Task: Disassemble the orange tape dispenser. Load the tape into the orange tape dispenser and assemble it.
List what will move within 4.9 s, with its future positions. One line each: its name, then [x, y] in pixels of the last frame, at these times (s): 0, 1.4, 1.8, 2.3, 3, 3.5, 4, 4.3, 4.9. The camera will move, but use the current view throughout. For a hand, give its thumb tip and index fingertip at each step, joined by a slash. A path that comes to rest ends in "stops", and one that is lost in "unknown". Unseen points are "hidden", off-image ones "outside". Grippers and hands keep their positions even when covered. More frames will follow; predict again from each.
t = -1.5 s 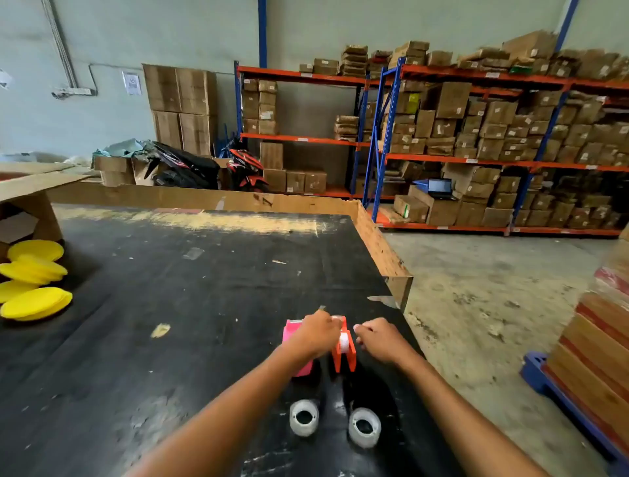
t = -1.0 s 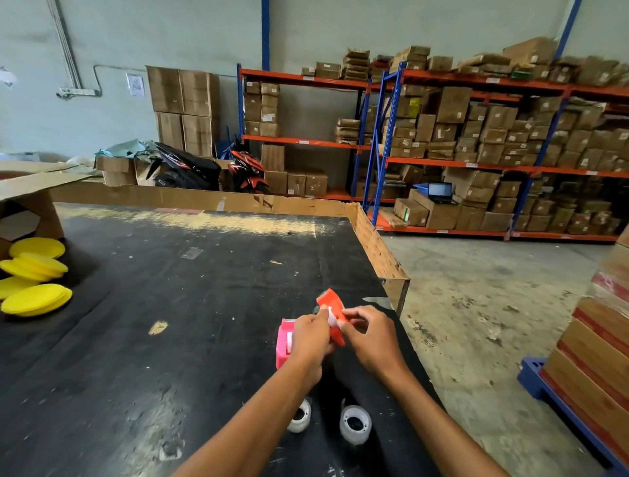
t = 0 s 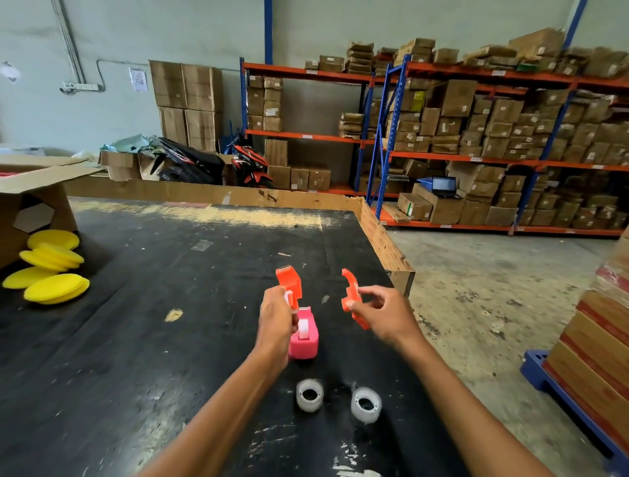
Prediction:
orange tape dispenser body: [290, 290] [361, 326] [341, 351] [317, 350] [327, 346] [324, 356] [309, 352] [301, 343] [323, 339]
orange dispenser side cover: [353, 298] [351, 336] [351, 336] [351, 336] [351, 336] [351, 336] [347, 333] [323, 331] [327, 350]
empty white tape core: [289, 298] [390, 350] [402, 411] stops
clear tape roll: [366, 404] [366, 404] [366, 404] [351, 352] [326, 352] [323, 366] [309, 363] [304, 352] [325, 353]
left hand: [285, 299]/[291, 301] [350, 318]/[365, 332] [334, 334]/[350, 348] [309, 338]/[323, 344] [322, 333]/[343, 341] [328, 353]/[333, 348] [312, 348]/[317, 346] [306, 341]/[310, 333] [327, 341]/[336, 334]
right hand: [346, 300]/[347, 293] [380, 357]/[386, 348] [383, 406]/[389, 373] [347, 364]/[349, 350] [328, 371]/[328, 336] [378, 368]/[379, 368] [347, 337]/[355, 332] [330, 336]/[332, 324] [334, 355]/[338, 329]

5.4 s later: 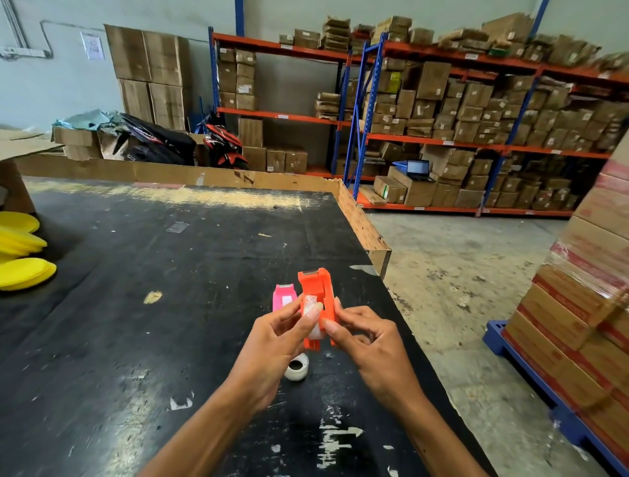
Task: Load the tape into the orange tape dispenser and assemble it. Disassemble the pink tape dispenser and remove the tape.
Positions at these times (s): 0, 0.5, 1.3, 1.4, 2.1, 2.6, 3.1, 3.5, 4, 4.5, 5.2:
orange tape dispenser body: [314, 306] [319, 295] [318, 285] [317, 295] [321, 324] [324, 338] [336, 340] [339, 338] [343, 312] [351, 285] [328, 291]
orange dispenser side cover: [329, 306] [337, 295] [331, 289] [329, 298] [333, 331] [335, 344] [345, 348] [348, 346] [350, 318] [354, 293] [340, 296]
clear tape roll: [314, 320] [318, 311] [321, 307] [318, 314] [324, 341] [327, 353] [331, 359] [333, 353] [338, 324] [345, 297] [338, 301]
left hand: [319, 309]/[330, 299] [307, 302]/[321, 290] [308, 299]/[320, 282] [307, 303]/[318, 288] [314, 329]/[319, 308] [320, 335]/[328, 315] [326, 338]/[343, 321] [324, 337]/[338, 324] [326, 310]/[337, 318] [336, 297]/[353, 302] [325, 304]/[338, 309]
right hand: [325, 324]/[320, 306] [332, 314]/[333, 290] [333, 295]/[327, 279] [332, 301]/[325, 287] [323, 316]/[318, 316] [329, 304]/[333, 304] [336, 306]/[334, 312] [338, 301]/[335, 309] [343, 313]/[336, 303] [350, 292]/[347, 287] [351, 291]/[343, 294]

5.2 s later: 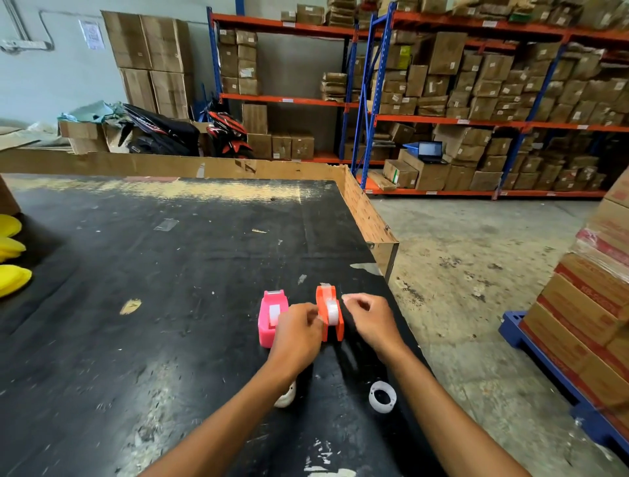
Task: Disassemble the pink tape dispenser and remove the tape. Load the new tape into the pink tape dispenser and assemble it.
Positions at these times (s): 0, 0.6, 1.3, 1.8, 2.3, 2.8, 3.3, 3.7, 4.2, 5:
clear tape roll: [285, 394] [285, 394] [285, 394] [285, 394] [285, 394] [285, 394] [285, 394] [285, 394] [280, 387] [257, 364]
empty white tape core: [274, 315] [274, 315] [275, 311] [275, 295] [289, 327] [265, 344] [266, 356] [317, 408] [321, 411] [328, 415]
small clear plastic spindle: hidden hidden hidden [274, 295] [287, 327] [259, 345] [257, 357] [249, 365] [234, 373] [246, 368]
left hand: [316, 315]/[329, 322] [265, 329]/[277, 310] [282, 340]/[265, 311] [278, 340]/[269, 309] [270, 323]/[282, 329] [258, 343]/[273, 348] [256, 357]/[268, 359] [246, 361]/[252, 358] [230, 375]/[232, 368] [241, 371]/[257, 362]
right hand: [347, 298]/[338, 302] [279, 323]/[274, 319] [281, 319]/[284, 313] [270, 304]/[281, 296] [282, 342]/[279, 317] [250, 352]/[261, 301] [259, 367]/[259, 323] [309, 417]/[304, 393] [256, 390]/[287, 371] [258, 389]/[255, 335]

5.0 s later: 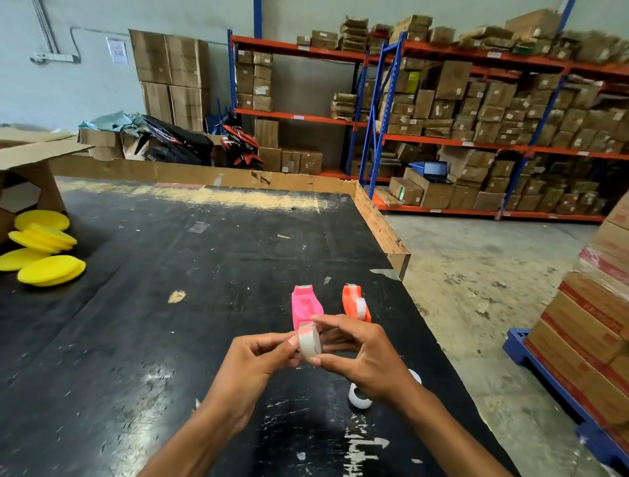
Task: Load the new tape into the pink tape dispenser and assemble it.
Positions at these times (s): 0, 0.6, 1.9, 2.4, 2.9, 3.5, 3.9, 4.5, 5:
clear tape roll: [310, 340] [318, 340] [320, 310] [309, 294] [308, 302] stops
small clear plastic spindle: [304, 341] [324, 340] [321, 311] [310, 295] hidden hidden hidden hidden hidden
left hand: [301, 342]/[313, 336] [307, 339]/[326, 337] [296, 304]/[300, 297] [296, 304]/[307, 305] [296, 302]/[305, 308] [296, 303]/[307, 314] [298, 302]/[308, 313] [296, 303]/[307, 308] [297, 302]/[307, 306]
right hand: [312, 360]/[311, 314] [317, 356]/[324, 294] [315, 317]/[324, 311] [306, 300]/[308, 287] [306, 307]/[310, 278] [308, 300]/[301, 272] [310, 301]/[307, 268] [303, 296]/[302, 285] [301, 297]/[303, 301]

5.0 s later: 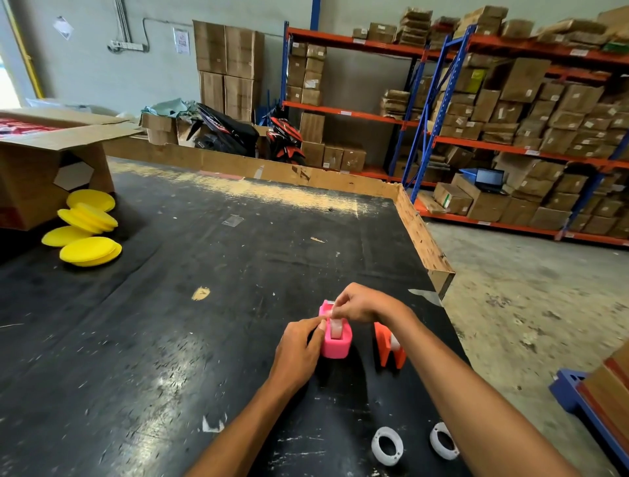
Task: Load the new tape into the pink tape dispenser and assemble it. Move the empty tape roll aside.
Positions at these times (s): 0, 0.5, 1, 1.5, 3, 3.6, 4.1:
empty white tape core: [445, 441] [445, 441] [445, 441] [445, 441] [397, 421] [282, 340] [280, 345]
empty white tape core: [387, 446] [387, 446] [387, 446] [387, 446] [347, 405] [240, 338] [242, 340]
left hand: [323, 321]/[334, 326] [323, 322]/[333, 326] [323, 322]/[332, 324] [323, 323]/[333, 325] [363, 421]/[354, 402] [249, 341]/[248, 335] [250, 357]/[248, 314]
right hand: [328, 314]/[330, 319] [334, 298]/[335, 299] [334, 303]/[336, 303] [334, 296]/[335, 301] [389, 436]/[393, 417] [281, 349]/[293, 344] [276, 358]/[288, 337]

